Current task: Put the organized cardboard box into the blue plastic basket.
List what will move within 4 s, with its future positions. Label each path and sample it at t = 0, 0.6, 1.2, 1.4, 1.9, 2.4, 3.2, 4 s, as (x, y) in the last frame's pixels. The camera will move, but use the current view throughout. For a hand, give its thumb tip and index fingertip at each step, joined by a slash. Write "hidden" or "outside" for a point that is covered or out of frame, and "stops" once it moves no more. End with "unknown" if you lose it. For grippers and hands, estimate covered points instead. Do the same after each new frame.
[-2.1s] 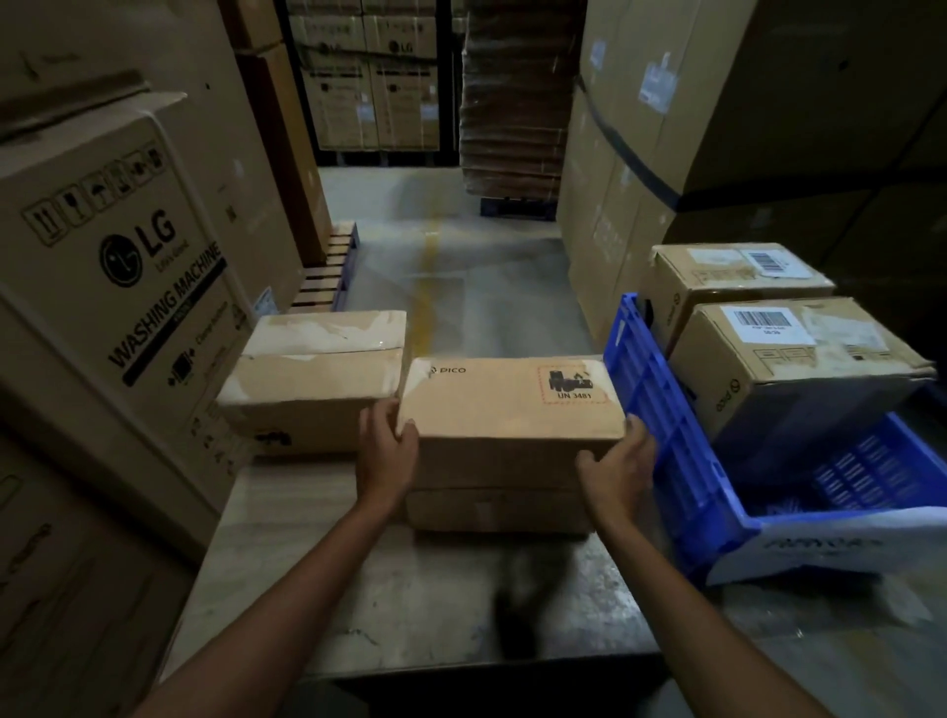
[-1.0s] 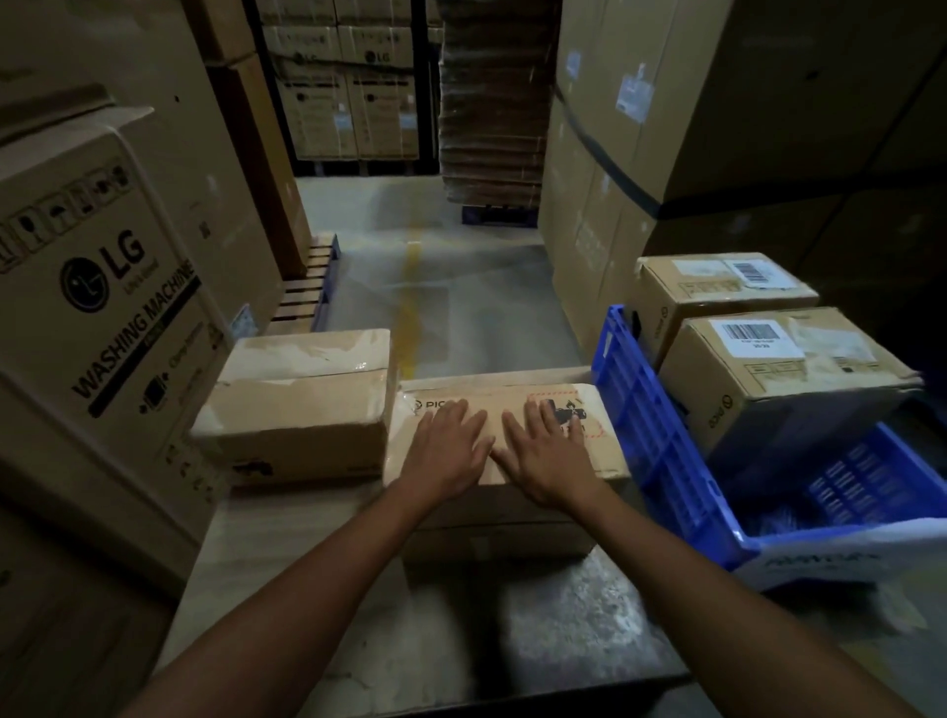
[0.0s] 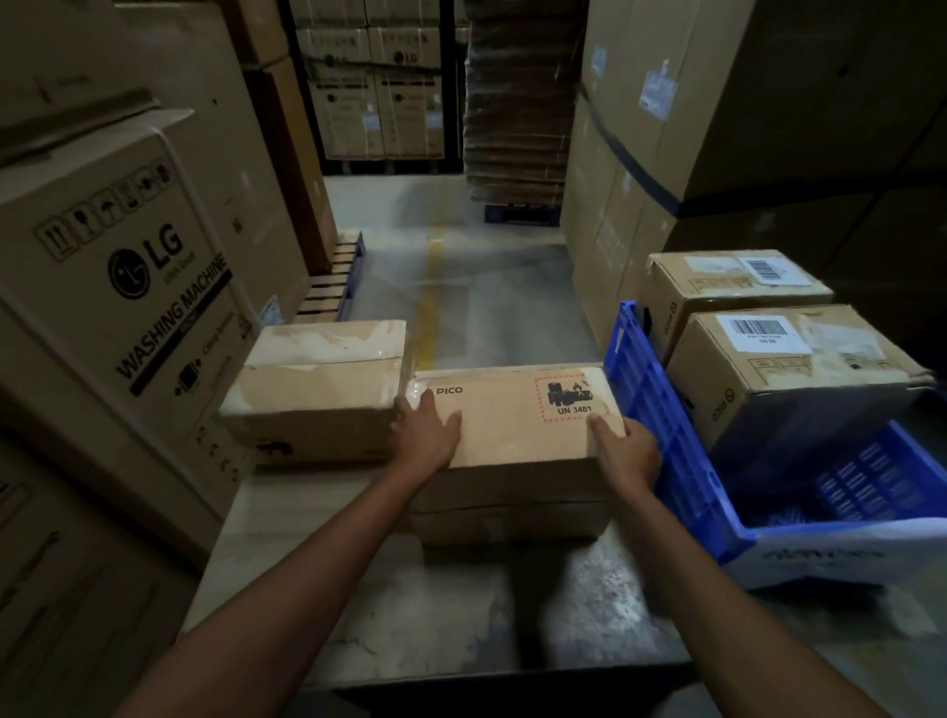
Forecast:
PICO cardboard box with wide pale tape: (511, 447) (491, 433) (486, 464) (493, 424) (482, 433) (485, 434) (489, 437) (502, 437)
left hand: (458, 410)/(428, 391) (441, 365)/(426, 365) (453, 326)/(471, 357) (447, 363)/(438, 365) (469, 439)/(468, 429) (484, 436)/(481, 391) (482, 365)/(483, 349) (407, 350)/(451, 375)
right hand: (596, 414)/(602, 422) (556, 331)/(551, 343) (550, 364)/(542, 358) (540, 385)/(529, 372) (503, 445)/(503, 435) (494, 437)/(504, 403) (490, 375)/(497, 352) (588, 371)/(542, 397)

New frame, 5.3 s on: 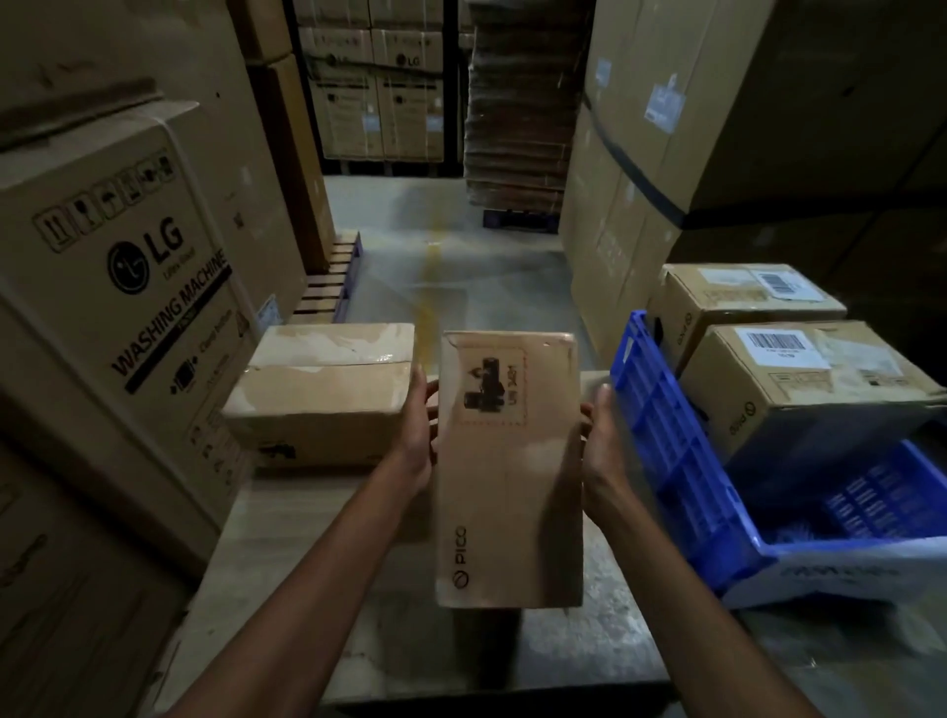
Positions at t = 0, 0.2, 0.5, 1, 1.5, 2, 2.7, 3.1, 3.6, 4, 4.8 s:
PICO cardboard box with wide pale tape: (509, 468) (508, 437) (499, 447) (493, 435) (496, 442) (513, 437) (607, 449) (597, 419) (414, 335) (300, 298) (279, 306)
left hand: (422, 364)/(463, 382) (408, 374)/(445, 380) (427, 406)/(458, 413) (486, 453)/(481, 445) (500, 406)/(494, 395) (494, 369)/(495, 338) (505, 435)/(478, 451) (485, 358)/(471, 373) (308, 285)/(312, 290) (224, 269)/(231, 273) (310, 310)/(307, 289)
right hand: (602, 385)/(552, 409) (605, 400)/(560, 413) (585, 420)/(542, 430) (524, 455)/(524, 439) (505, 414)/(518, 405) (525, 398)/(524, 392) (640, 402)/(647, 393) (670, 392)/(672, 386) (508, 305)/(493, 300) (397, 291)/(384, 271) (338, 314)/(353, 286)

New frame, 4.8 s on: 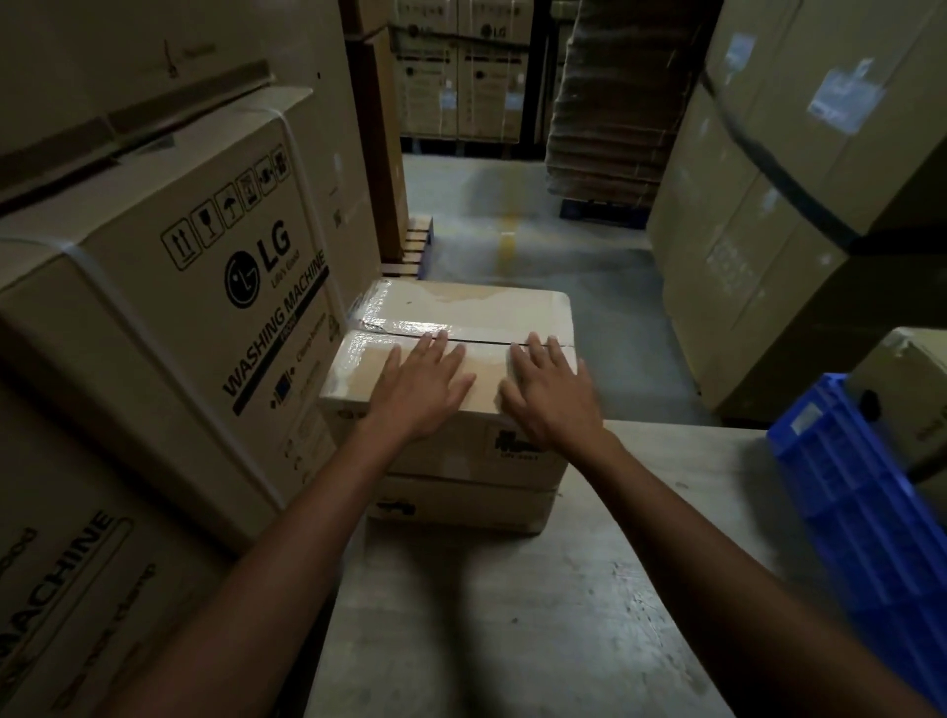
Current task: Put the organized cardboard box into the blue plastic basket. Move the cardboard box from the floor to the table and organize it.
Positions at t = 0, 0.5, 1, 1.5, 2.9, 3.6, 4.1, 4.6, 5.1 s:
PICO cardboard box with wide pale tape: (451, 378) (433, 368) stops
left hand: (469, 370)/(459, 337) (748, 420)/(747, 343) outside unknown
right hand: (502, 377)/(516, 338) (840, 481)/(940, 387) unknown

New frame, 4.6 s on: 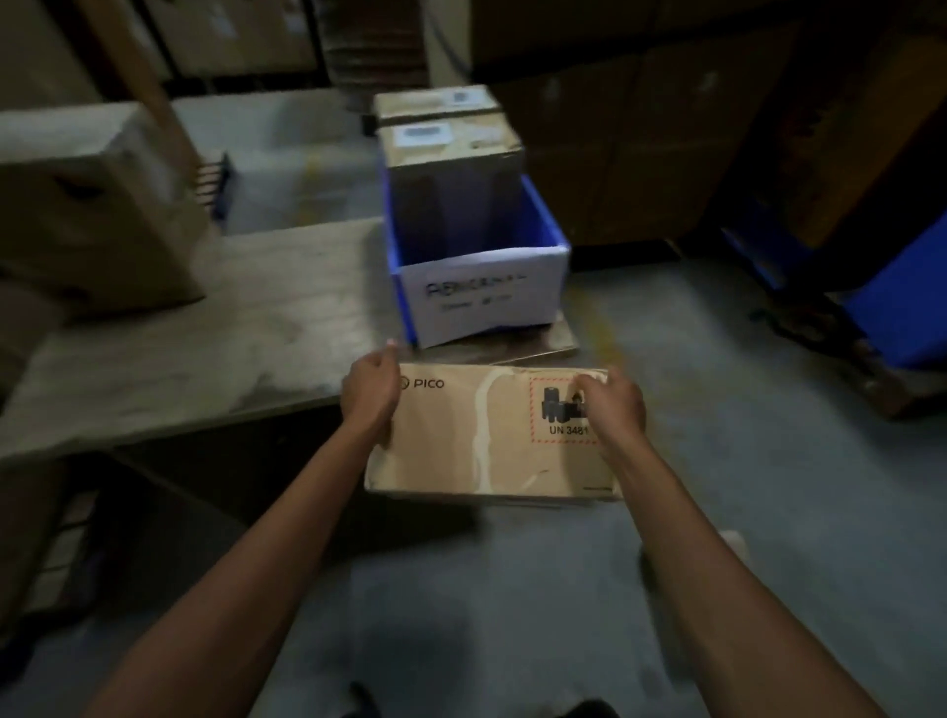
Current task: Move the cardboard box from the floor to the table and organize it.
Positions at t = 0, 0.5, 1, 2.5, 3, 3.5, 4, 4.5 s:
PICO cardboard box with clear tape: (496, 431) (261, 392) (250, 339) (289, 281) (288, 278) (295, 285) (295, 287) (287, 283)
left hand: (387, 340)/(397, 365) (74, 321)/(92, 319) (118, 335)/(112, 331) (218, 284)/(224, 276) (224, 274)/(232, 260) (240, 251)/(238, 232) (280, 246)/(278, 230) (286, 255)/(299, 256)
right hand: (578, 377)/(587, 380) (326, 326)/(347, 301) (304, 313)/(309, 307) (228, 283)/(252, 274) (218, 273)/(248, 261) (230, 262)/(251, 240) (269, 257)/(290, 227) (297, 257)/(321, 240)

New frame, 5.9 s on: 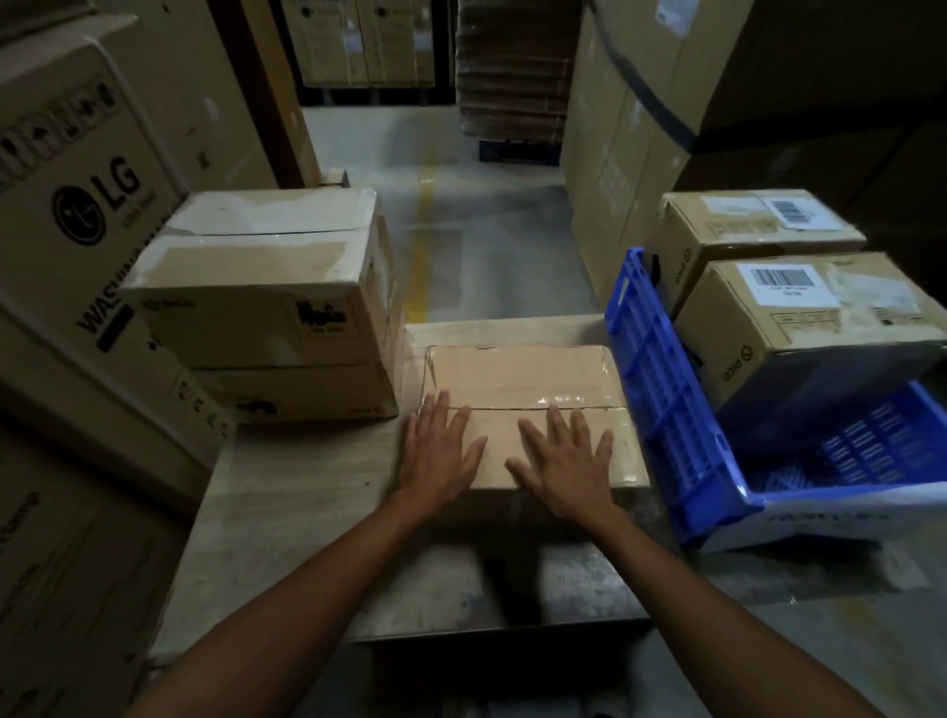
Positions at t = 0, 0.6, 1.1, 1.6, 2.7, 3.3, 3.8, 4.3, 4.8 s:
PICO cardboard box with clear tape: (528, 425) (522, 406) (519, 405) (523, 400) (524, 401) (519, 405) (526, 404) (525, 401) (529, 421)
left hand: (481, 435)/(464, 404) (443, 353)/(423, 356) (419, 386)/(406, 406) (484, 435)/(477, 397) (508, 360)/(506, 336) (544, 392)/(553, 359) (511, 389)/(500, 342) (466, 361)/(422, 321) (419, 353)/(408, 362)
right hand: (511, 457)/(525, 415) (583, 408)/(643, 364) (584, 455)/(626, 431) (522, 452)/(520, 398) (508, 373)/(514, 333) (573, 392)/(573, 351) (548, 399)/(542, 363) (566, 364)/(615, 336) (618, 354)/(660, 350)

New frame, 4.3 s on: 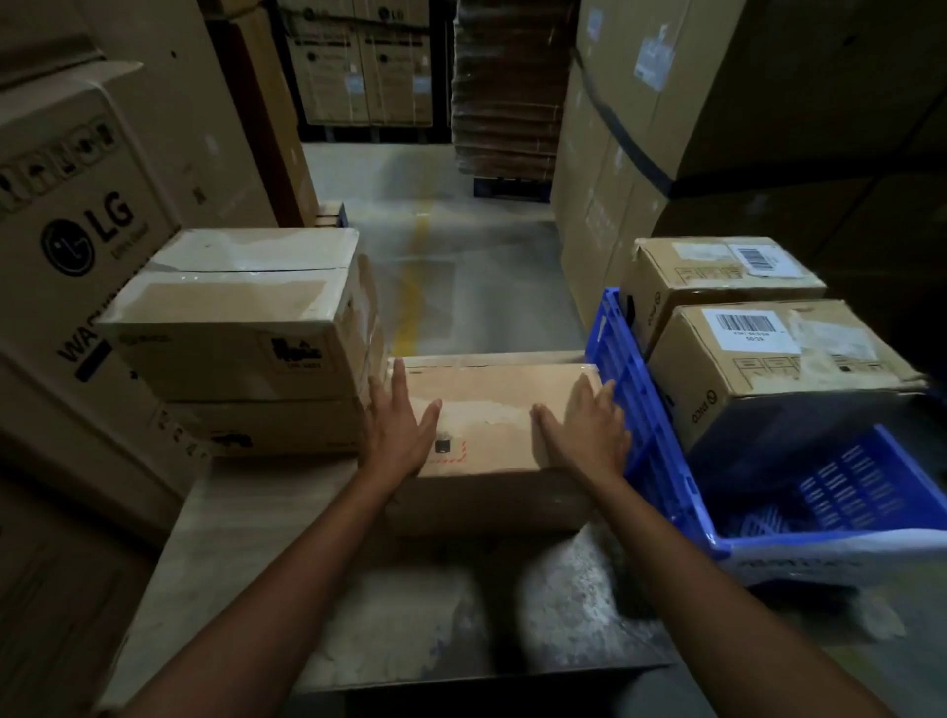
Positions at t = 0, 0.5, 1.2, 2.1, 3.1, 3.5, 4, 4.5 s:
PICO cardboard box with clear tape: (496, 441) (497, 462) (485, 467) (486, 462) (488, 460) (488, 462) (490, 463) (482, 463)
left hand: (437, 400)/(395, 359) (388, 393)/(378, 401) (403, 509)/(406, 483) (444, 454)/(440, 418) (520, 435)/(514, 399) (518, 472)/(508, 423) (487, 456)/(473, 410) (413, 404)/(376, 390)
right hand: (536, 404)/(585, 376) (584, 396)/(628, 392) (547, 502)/(587, 484) (430, 475)/(456, 429) (514, 445)/(525, 395) (534, 464)/(541, 416) (509, 477)/(525, 423) (535, 422)/(587, 396)

